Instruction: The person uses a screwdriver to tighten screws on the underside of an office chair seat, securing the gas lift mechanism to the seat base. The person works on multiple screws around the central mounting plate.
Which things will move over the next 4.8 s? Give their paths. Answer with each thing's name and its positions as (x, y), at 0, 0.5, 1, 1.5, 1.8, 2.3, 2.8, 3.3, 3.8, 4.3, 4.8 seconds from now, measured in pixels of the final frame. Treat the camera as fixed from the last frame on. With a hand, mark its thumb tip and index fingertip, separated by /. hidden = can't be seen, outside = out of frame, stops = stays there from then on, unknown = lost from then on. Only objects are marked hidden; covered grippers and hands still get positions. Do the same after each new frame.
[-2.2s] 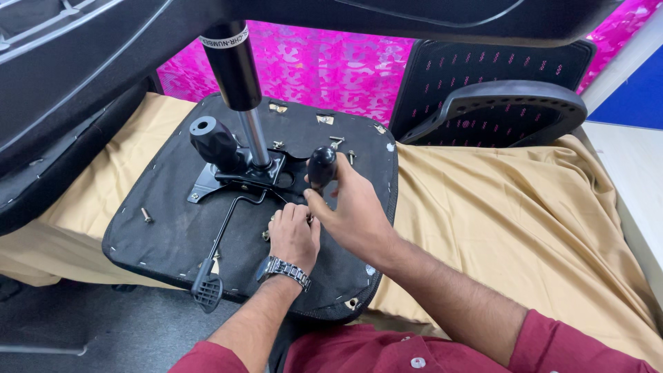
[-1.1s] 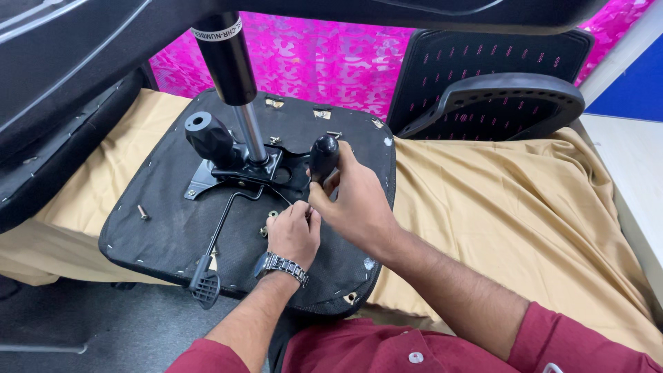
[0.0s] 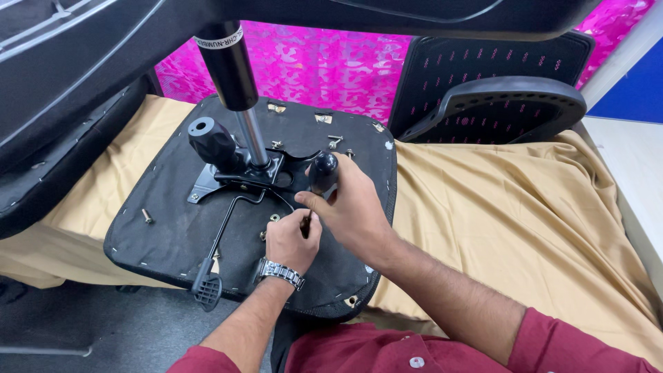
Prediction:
black-handled screwdriver: (320, 179) (320, 168) (321, 175) (314, 179) (332, 176) (346, 215) (342, 221) (343, 222) (346, 222) (337, 226) (287, 219)
left hand: (315, 216)/(312, 220) (320, 215)/(312, 217) (317, 219)/(306, 218) (321, 220)/(310, 223) (323, 221)/(317, 218) (317, 233)/(319, 229) (316, 229)/(316, 221) (314, 240)/(316, 233) (313, 253)/(318, 245) (307, 264)/(313, 256) (266, 247)/(273, 232)
right hand: (300, 197)/(317, 173) (308, 189)/(317, 165) (310, 195)/(312, 165) (304, 205)/(318, 186) (319, 192)/(323, 161) (339, 203)/(340, 201) (336, 213)/(337, 215) (338, 214)/(339, 216) (338, 216)/(344, 214) (329, 217)/(338, 218) (278, 208)/(286, 211)

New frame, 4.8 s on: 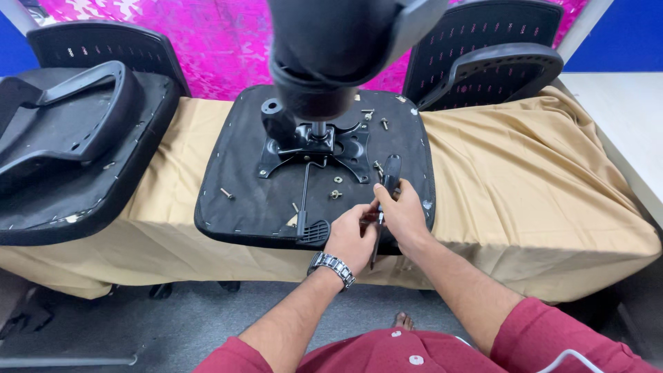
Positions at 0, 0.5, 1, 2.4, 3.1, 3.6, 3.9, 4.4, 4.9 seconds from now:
black-handled screwdriver: (385, 197) (362, 186) (356, 177) (349, 159) (323, 146) (323, 139) (326, 141) (329, 136) (326, 143)
silver mounting screw: (263, 173) (263, 173) (263, 173) (318, 190) stops
left hand: (372, 223)/(374, 210) (344, 194)/(350, 186) (322, 185)/(327, 181) (308, 189)/(313, 176) (319, 187)/(317, 181) stops
right hand: (378, 186)/(381, 189) (355, 170)/(352, 179) (361, 155)/(352, 170) (334, 156)/(345, 155) (307, 155)/(320, 136) (308, 149)/(317, 130) (309, 153)/(328, 143) (314, 146)/(330, 122) (310, 153)/(322, 127)

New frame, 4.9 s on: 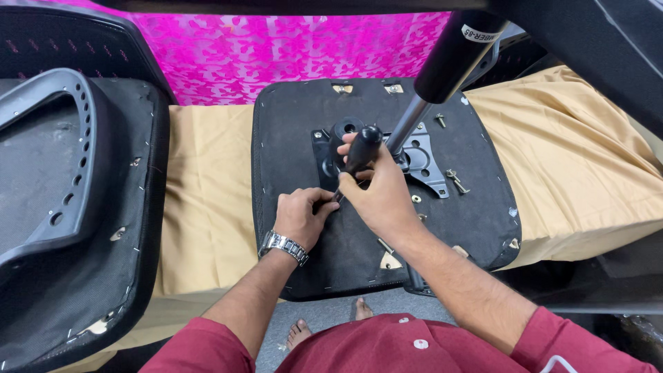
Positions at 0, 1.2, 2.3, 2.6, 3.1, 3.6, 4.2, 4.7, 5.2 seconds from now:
black-handled screwdriver: (357, 160) (361, 161) (347, 145) (349, 152) (348, 150) (355, 150) (350, 152) (358, 144) (362, 149)
right hand: (341, 175)/(346, 141) (345, 174)/(350, 141) (338, 165)/(349, 136) (332, 171)/(343, 145) (335, 169)/(342, 145) (341, 167)/(344, 137) (332, 171)/(344, 145) (343, 162)/(354, 135) (346, 161)/(354, 125)

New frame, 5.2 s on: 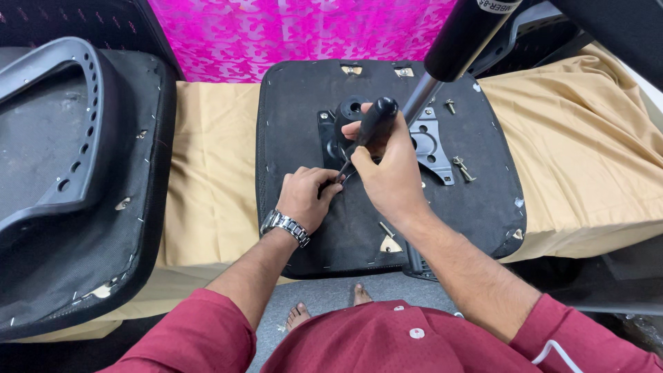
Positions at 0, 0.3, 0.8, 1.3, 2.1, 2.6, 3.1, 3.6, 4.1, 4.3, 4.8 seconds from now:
black-handled screwdriver: (370, 132) (360, 130) (365, 129) (357, 125) (358, 126) (362, 126) (361, 134) (359, 135) (350, 130) (354, 127) (354, 136)
right hand: (353, 144)/(363, 107) (344, 147)/(358, 126) (351, 146)/(358, 107) (333, 146)/(344, 114) (343, 145)/(345, 109) (344, 149)/(351, 110) (338, 151)/(350, 123) (336, 154)/(345, 135) (338, 152)/(353, 131) (339, 148)/(350, 123) (335, 158)/(351, 139)

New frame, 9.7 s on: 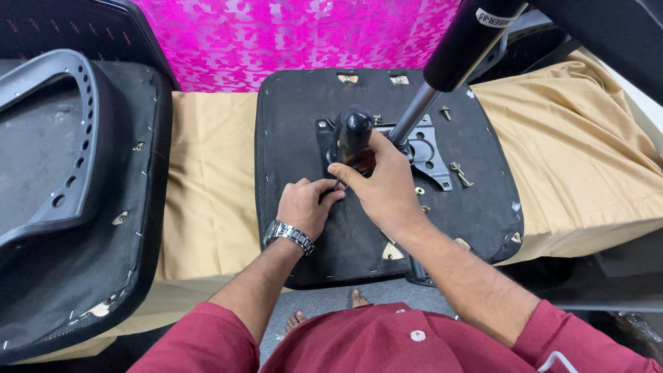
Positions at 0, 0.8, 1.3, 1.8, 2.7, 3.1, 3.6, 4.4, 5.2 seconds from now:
black-handled screwdriver: (352, 142) (358, 145) (360, 138) (355, 137) (361, 137) (361, 140) (354, 151) (350, 139) (367, 138)
right hand: (332, 171)/(345, 149) (335, 173)/(348, 153) (338, 162)/(350, 138) (338, 164)/(344, 138) (332, 166)/(349, 149) (333, 163)/(350, 145) (326, 171)/(339, 154) (329, 163)/(340, 141) (341, 155)/(350, 135)

